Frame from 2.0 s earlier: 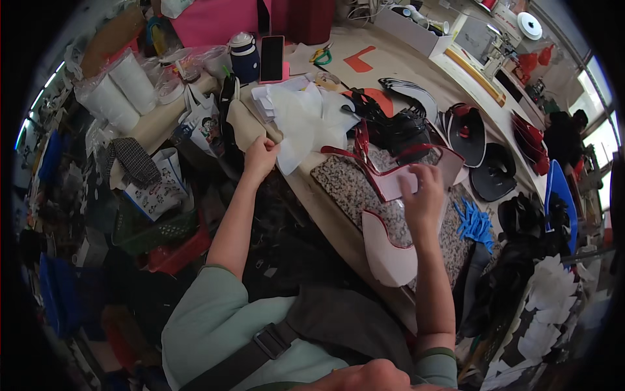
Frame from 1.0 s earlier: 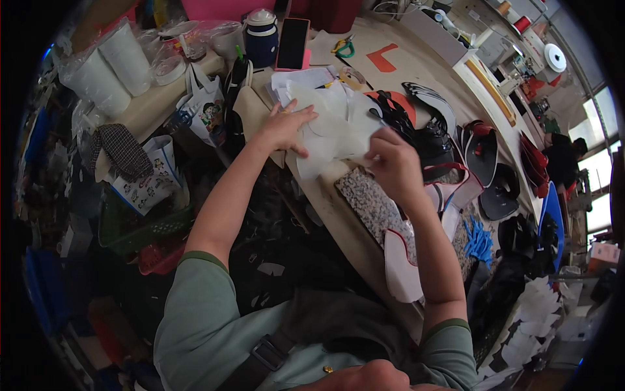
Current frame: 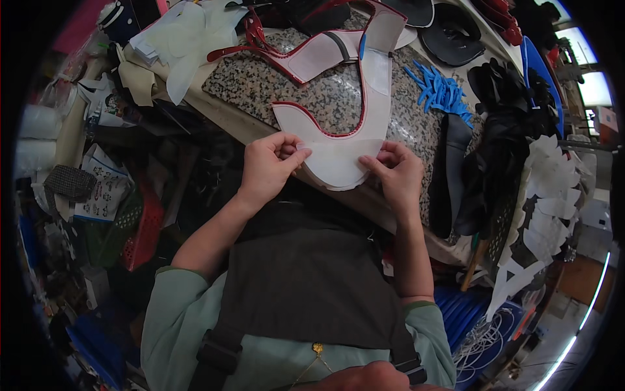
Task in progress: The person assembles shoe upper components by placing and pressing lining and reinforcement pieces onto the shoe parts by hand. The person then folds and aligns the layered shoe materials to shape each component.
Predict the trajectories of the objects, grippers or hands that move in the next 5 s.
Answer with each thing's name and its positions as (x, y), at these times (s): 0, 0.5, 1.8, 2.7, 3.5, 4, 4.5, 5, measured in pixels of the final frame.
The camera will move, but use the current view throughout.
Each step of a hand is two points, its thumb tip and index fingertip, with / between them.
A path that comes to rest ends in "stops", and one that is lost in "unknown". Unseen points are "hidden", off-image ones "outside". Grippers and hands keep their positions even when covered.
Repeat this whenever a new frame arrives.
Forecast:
red patent shoe upper: (356, 139) (356, 139) (388, 35) (388, 35) (388, 35) (382, 59) (330, 137) (339, 127)
white toe reinforcement piece: (339, 164) (336, 158) (321, 133) hidden hidden hidden hidden hidden
black shoe lining: (451, 166) (451, 166) (456, 192) (337, 120) (331, 124) (325, 131) (325, 143) (328, 142)
left hand: (307, 149)/(304, 147) (303, 136)/(290, 116) (425, 182)/(412, 149) (299, 94)/(307, 68) (297, 100)/(304, 81) (294, 108)/(304, 78) (299, 141)/(305, 126) (301, 141)/(306, 121)
right hand: (361, 157)/(373, 147) (369, 142)/(395, 128) (484, 169)/(492, 148) (368, 120)/(375, 109) (358, 131)/(366, 122) (351, 140)/(365, 130) (319, 70)/(320, 48) (325, 80)/(329, 66)

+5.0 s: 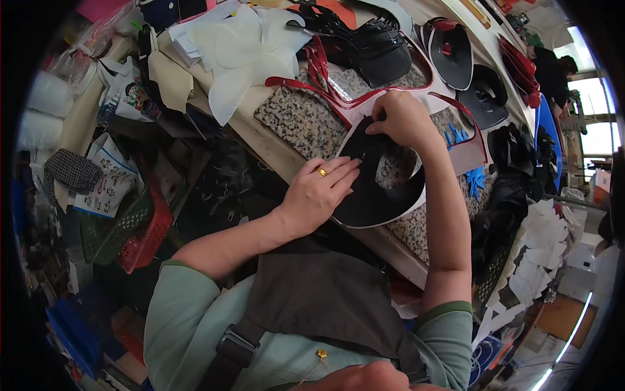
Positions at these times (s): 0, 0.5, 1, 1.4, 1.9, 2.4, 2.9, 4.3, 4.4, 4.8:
red patent shoe upper: (410, 208) (406, 218) (469, 180) (472, 185) (476, 169) (475, 169) (459, 195) (412, 230) (412, 224) (470, 214)
black shoe lining: (371, 195) (374, 196) (363, 170) (361, 166) (367, 183) (378, 154) (321, 171) (409, 171) (410, 165) (436, 198)
left hand: (346, 189)/(355, 172) (350, 188)/(373, 136) (358, 232)/(391, 200) (366, 242)/(395, 202) (406, 216)/(414, 189) (423, 198)/(427, 183) (380, 218)/(393, 195) (424, 219)/(431, 202) (420, 209)/(430, 195) (400, 204)/(398, 202)
right hand: (374, 131)/(380, 118) (388, 127)/(402, 104) (422, 189)/(423, 186) (420, 194)/(425, 188) (446, 176)/(449, 163) (450, 171)/(452, 165) (415, 185)/(427, 185) (448, 185)/(452, 180) (448, 185)/(451, 179) (443, 213)/(444, 209)

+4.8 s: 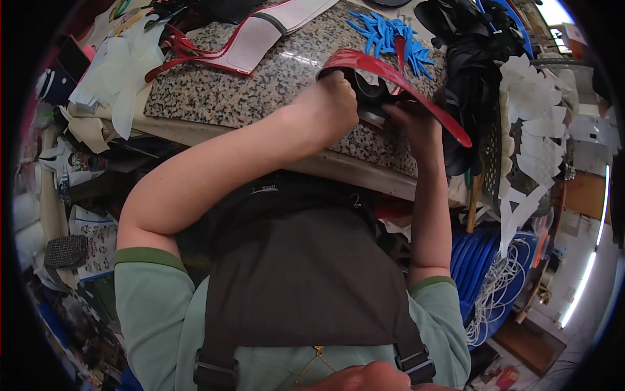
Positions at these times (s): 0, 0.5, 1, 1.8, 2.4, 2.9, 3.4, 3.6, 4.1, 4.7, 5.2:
red patent shoe upper: (400, 83) (392, 128) (405, 110) (326, 103) (298, 102) (295, 99) (284, 109) (284, 113) (280, 120) (291, 88) (283, 101)
black shoe lining: (371, 93) (373, 95) (374, 97) (354, 105) (330, 115) (350, 102) (343, 108) (342, 107) (343, 110) (334, 105) (329, 113)
left hand: (327, 117)/(326, 116) (337, 121)/(340, 119) (356, 110)/(360, 102) (307, 131)/(323, 81) (311, 111)/(327, 104) (331, 147)/(338, 121) (327, 165)/(330, 127) (331, 169)/(332, 127) (278, 159)/(210, 125) (321, 153)/(314, 140) (324, 165)/(322, 152)
right hand: (392, 106)/(392, 103) (393, 118)/(388, 100) (409, 112)/(409, 103) (338, 133)/(354, 112) (361, 153)/(366, 140) (347, 161)/(372, 152) (345, 159)/(358, 160) (346, 152)/(355, 156) (343, 157)/(373, 136) (341, 132)/(345, 119) (336, 134)/(340, 128)

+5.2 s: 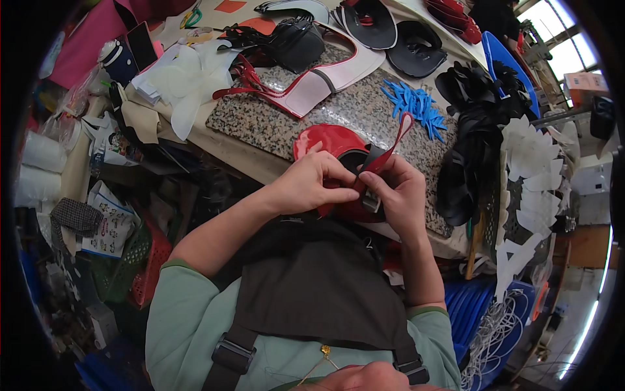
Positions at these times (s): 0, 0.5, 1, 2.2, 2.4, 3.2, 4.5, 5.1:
red patent shoe upper: (329, 145) (327, 149) (325, 141) (316, 144) (333, 184) (342, 146) (355, 113) (350, 106)
black shoe lining: (361, 159) (374, 192) (375, 199) (375, 204) (379, 196) (377, 162) (392, 147) (387, 162)
left hand: (352, 198)/(352, 189) (356, 198)/(357, 194) (365, 184)/(370, 182) (377, 170)/(385, 164) (372, 149)/(381, 144) (318, 93)/(302, 113) (342, 179)/(349, 164) (333, 136)/(317, 130)
right hand: (364, 176)/(368, 172) (376, 162)/(383, 162) (384, 152)/(386, 148) (387, 151)/(406, 141) (393, 143)/(410, 119) (350, 195)/(366, 196) (367, 175)/(370, 166) (333, 180)/(324, 164)

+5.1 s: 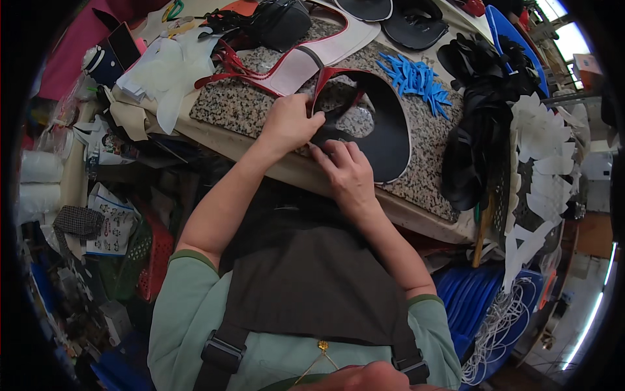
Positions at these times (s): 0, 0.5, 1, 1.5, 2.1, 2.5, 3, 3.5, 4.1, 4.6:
red patent shoe upper: (342, 83) (351, 87) (376, 94) (378, 114) (381, 103) (386, 105) (397, 109) (395, 103) (334, 90) (320, 99)
black shoe lining: (386, 142) (390, 155) (387, 172) (392, 177) (391, 179) (394, 182) (395, 184) (378, 171) (380, 172) (396, 142)
left hand: (325, 116)/(309, 110) (326, 116)/(319, 109) (345, 112)/(338, 103) (349, 143)/(354, 116) (347, 128)/(351, 104) (350, 128)/(356, 105) (353, 125)/(347, 104) (349, 123)/(346, 101) (330, 90)/(350, 96) (323, 103)/(339, 107)
right hand: (326, 164)/(316, 147) (321, 166)/(316, 139) (319, 176)/(314, 149) (343, 194)/(336, 167) (346, 194)/(344, 165) (341, 193)/(345, 165) (310, 194)/(342, 135) (375, 208)/(374, 178) (389, 143)/(410, 129) (353, 167)/(370, 161)

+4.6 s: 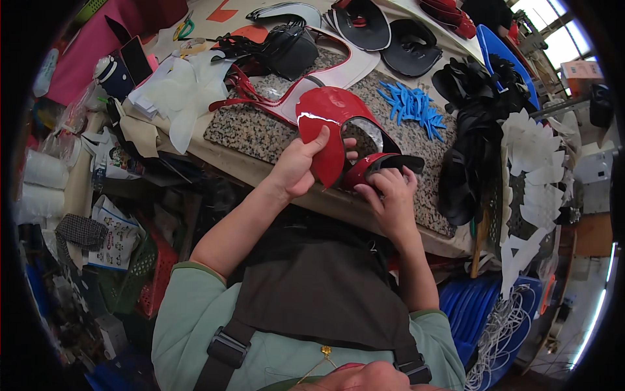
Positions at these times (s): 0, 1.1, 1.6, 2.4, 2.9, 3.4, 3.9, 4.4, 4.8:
red patent shoe upper: (327, 125) (384, 146) (354, 14) (350, 9) (372, 1) (351, 126) (358, 165) (375, 130) (391, 168)
black shoe lining: (395, 163) (386, 187) (368, 31) (363, 21) (373, 20) (364, 160) (305, 152) (374, 161) (338, 165)
left hand: (330, 129)/(343, 132) (335, 180)/(367, 127) (314, 141)/(306, 116) (314, 139)/(306, 119) (311, 143)/(305, 120) (324, 153)/(330, 115) (324, 160)/(331, 134) (320, 159)/(330, 129) (331, 165)/(333, 132)
right hand: (357, 187)/(372, 181) (421, 133)/(410, 113) (383, 58)/(368, 45) (354, 49)/(369, 40) (414, 0)/outside (382, 109)/(372, 89) (338, 201)/(331, 178) (343, 188)/(335, 160) (365, 198)/(365, 185)

